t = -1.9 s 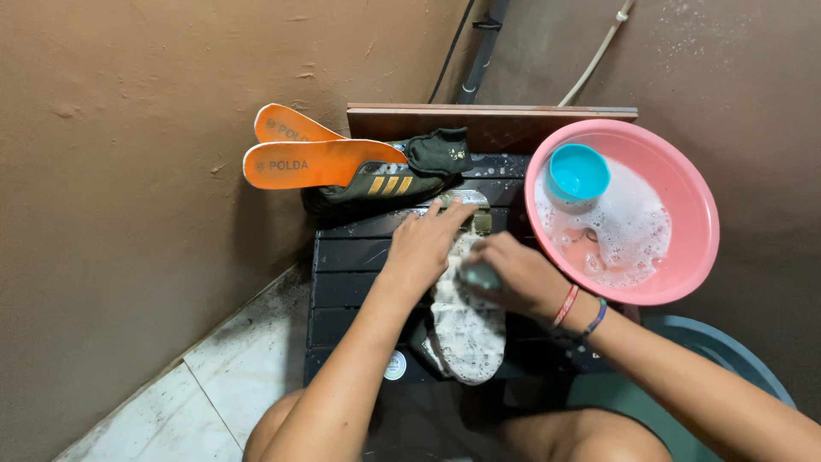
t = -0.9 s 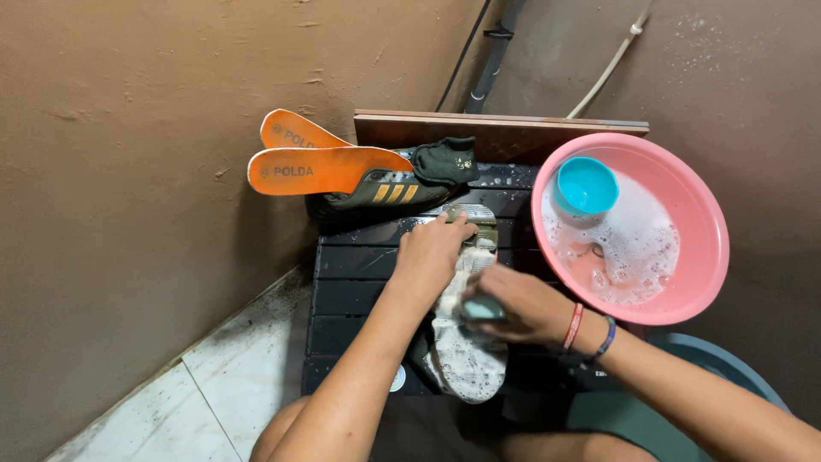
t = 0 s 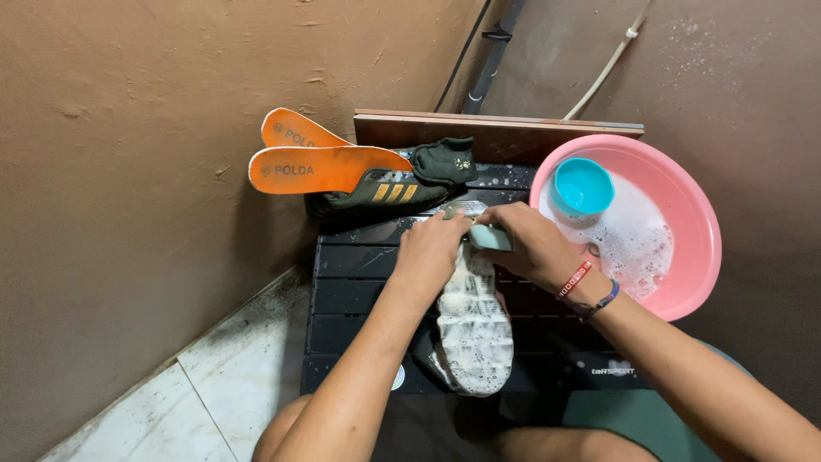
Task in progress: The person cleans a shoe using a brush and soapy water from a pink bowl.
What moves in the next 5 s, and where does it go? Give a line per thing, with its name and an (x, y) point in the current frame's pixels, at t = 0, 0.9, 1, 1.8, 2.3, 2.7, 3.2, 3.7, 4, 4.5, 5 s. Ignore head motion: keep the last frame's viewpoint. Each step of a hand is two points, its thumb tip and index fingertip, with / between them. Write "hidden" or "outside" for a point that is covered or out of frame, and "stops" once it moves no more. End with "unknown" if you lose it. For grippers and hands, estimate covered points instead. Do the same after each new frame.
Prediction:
light blue scrub brush: (490, 237) (474, 266) (461, 308) (451, 318) (463, 275) (456, 317) (475, 275) (457, 315) (471, 267) (504, 235) (474, 280)
left hand: (446, 246)/(468, 226) (449, 250)/(470, 223) (452, 248)/(472, 223) (449, 250)/(468, 229) (451, 243)/(465, 229) (451, 244)/(465, 230) (451, 244)/(466, 228) (450, 245)/(461, 227) (448, 245)/(457, 221) (443, 278)/(468, 228) (517, 360)/(521, 326)
right hand: (484, 257)/(486, 223) (478, 293)/(491, 268) (469, 330)/(473, 296) (454, 326)/(451, 310) (459, 295)/(462, 275) (458, 337)/(457, 313) (474, 297)/(479, 274) (457, 335)/(456, 313) (474, 297)/(475, 268) (488, 250)/(508, 236) (462, 306)/(481, 282)

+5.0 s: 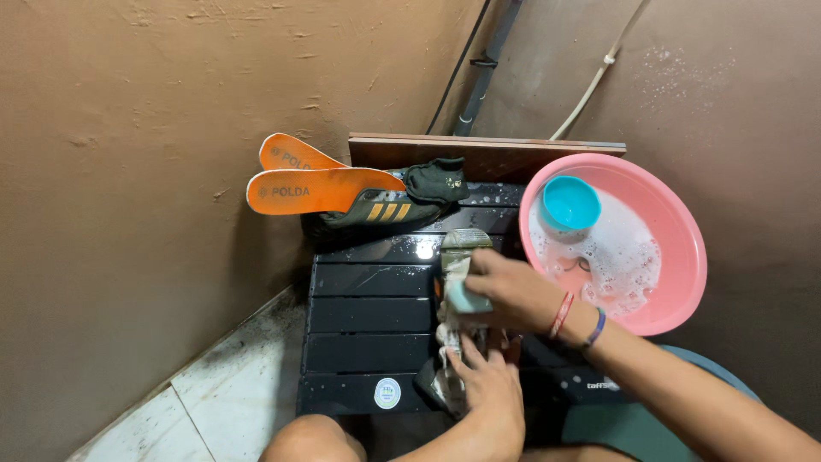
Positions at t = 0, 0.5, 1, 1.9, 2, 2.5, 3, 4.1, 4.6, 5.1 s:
light blue scrub brush: (468, 296) (465, 261) (461, 260) (456, 272) (485, 247) (461, 284) (483, 243) (434, 256) (458, 254) (483, 245)
left hand: (513, 376)/(516, 342) (507, 362)/(509, 327) (499, 366)/(501, 331) (501, 372)/(502, 333) (503, 362)/(509, 339) (498, 373)/(493, 357) (499, 363)/(511, 340) (502, 368)/(509, 325) (502, 380)/(488, 347) (502, 360)/(506, 319)
right hand: (457, 322)/(475, 298) (459, 287)/(482, 266) (447, 283)/(479, 267) (447, 294)/(471, 279) (467, 263)/(499, 249) (451, 306)/(481, 293) (473, 256)/(503, 252) (426, 274)/(449, 256) (442, 265)/(472, 260) (464, 246)/(499, 256)

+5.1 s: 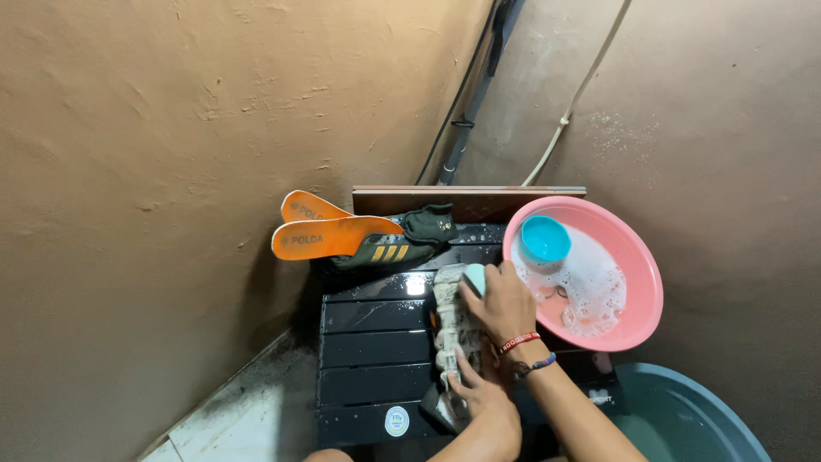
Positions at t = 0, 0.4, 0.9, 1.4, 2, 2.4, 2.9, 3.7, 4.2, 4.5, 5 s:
light blue scrub brush: (476, 280) (472, 260) (443, 263) (433, 270) (461, 262) (446, 283) (441, 290) (443, 281) (465, 259) (465, 287) (459, 286)
left hand: (500, 386)/(500, 347) (493, 393)/(500, 356) (489, 390)/(478, 362) (495, 404)/(483, 367) (493, 395)/(488, 353) (499, 405)/(486, 365) (488, 398)/(483, 366) (491, 396)/(482, 369) (494, 387)/(491, 360) (495, 386)/(494, 379) (489, 392)/(480, 374)
right hand: (460, 281)/(491, 288) (458, 260)/(484, 268) (429, 266)/(452, 266) (418, 284)/(435, 267) (447, 272)/(464, 239) (434, 286)/(440, 265) (428, 297)/(426, 275) (428, 290)/(428, 267) (451, 261)/(456, 242) (453, 293)/(459, 277) (449, 289)/(458, 277)

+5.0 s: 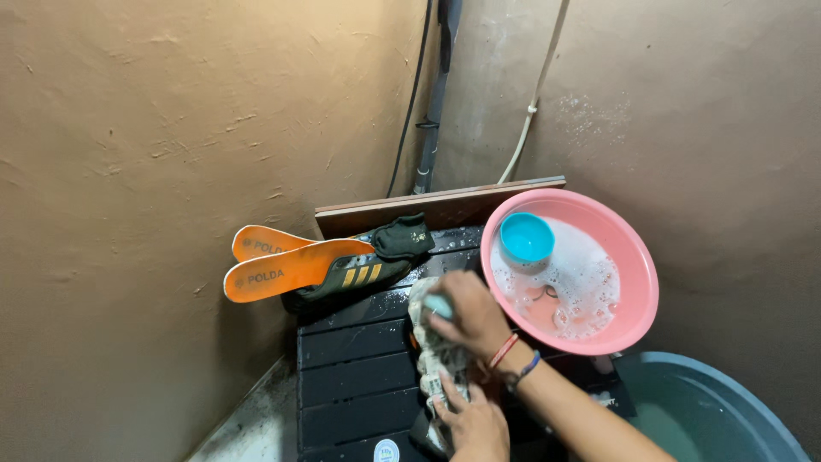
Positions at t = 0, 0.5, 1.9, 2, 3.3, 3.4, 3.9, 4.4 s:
soapy dark green shoe with orange stripes: (444, 367) (443, 367) (441, 368) (442, 366) (439, 355) (436, 356) (427, 359) (428, 375)
light blue scrub brush: (437, 307) (426, 341) (425, 330) (437, 301) (490, 289) (481, 300) (452, 334) (455, 364)
left hand: (489, 406)/(479, 387) (497, 414)/(477, 407) (489, 404)/(471, 378) (488, 392)/(473, 360) (434, 447)/(431, 332) (428, 453)/(428, 334) (425, 457)/(423, 351) outside/(424, 376)
right hand: (426, 312)/(435, 297) (414, 355)/(412, 335) (413, 332)/(414, 309) (422, 309)/(426, 287) (489, 274)/(478, 263) (476, 291)/(469, 266) (452, 362)/(461, 327) (439, 377)/(457, 357)

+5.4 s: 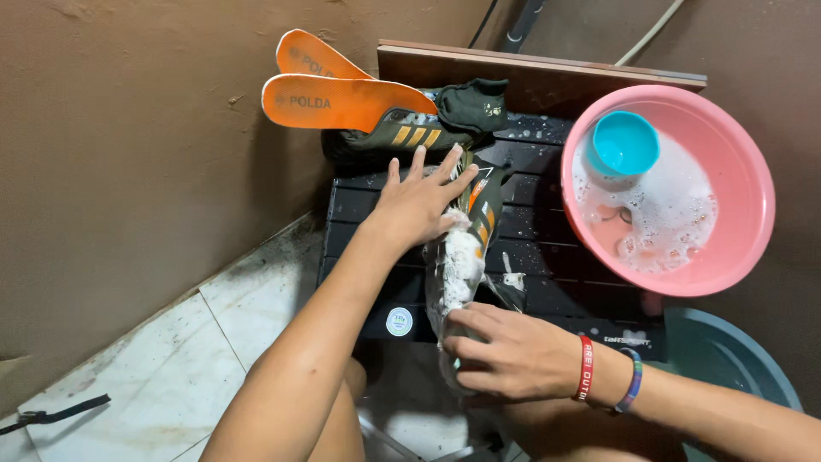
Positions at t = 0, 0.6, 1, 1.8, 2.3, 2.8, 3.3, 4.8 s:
light blue scrub brush: (459, 355) (458, 271) (459, 279) (454, 277) (458, 339) (454, 286) (467, 240) (462, 292)
left hand: (460, 224)/(476, 166) (460, 230)/(480, 179) (452, 227)/(477, 184) (453, 228)/(481, 183) (450, 225)/(478, 181) (448, 226)/(478, 181) (457, 209)/(474, 183) (456, 191)/(467, 174)
right hand: (463, 368)/(471, 371) (445, 306)/(462, 287) (438, 310)/(462, 288) (431, 299)/(461, 271) (436, 372)/(461, 343) (433, 313)/(456, 284) (445, 264)/(473, 244) (439, 320)/(470, 289)

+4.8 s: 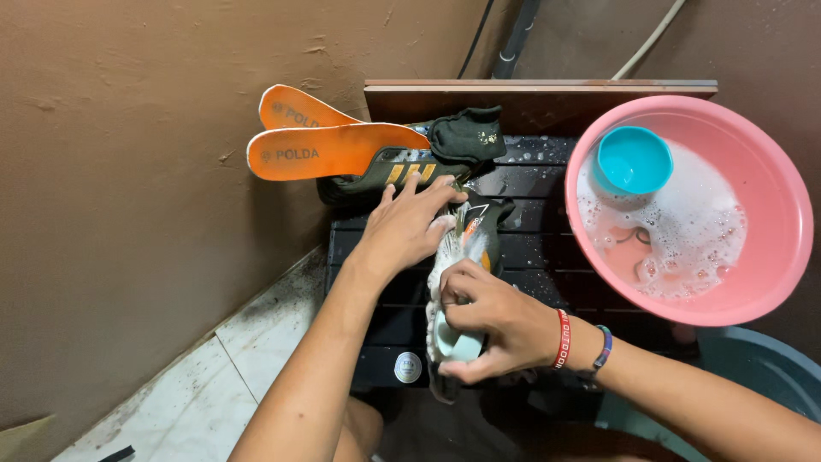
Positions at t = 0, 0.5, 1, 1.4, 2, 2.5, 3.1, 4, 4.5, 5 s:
light blue scrub brush: (459, 336) (453, 313) (459, 260) (453, 302) (445, 315) (455, 263) (464, 234) (474, 288) (477, 221) (463, 285)
left hand: (449, 223)/(460, 204) (445, 224)/(457, 209) (446, 224)/(457, 206) (440, 223)/(452, 209) (440, 224)/(452, 209) (442, 222)/(456, 207) (443, 224)/(457, 206) (458, 319)/(463, 202) (459, 321)/(459, 201) (447, 321)/(455, 203)
right hand: (437, 370)/(468, 333) (440, 343)/(439, 308) (443, 288)/(461, 261) (437, 336)/(454, 305) (430, 351)/(446, 322) (435, 287)/(448, 256) (448, 262)/(466, 242) (464, 313)/(462, 300) (459, 242)/(464, 221) (452, 305)/(451, 297)

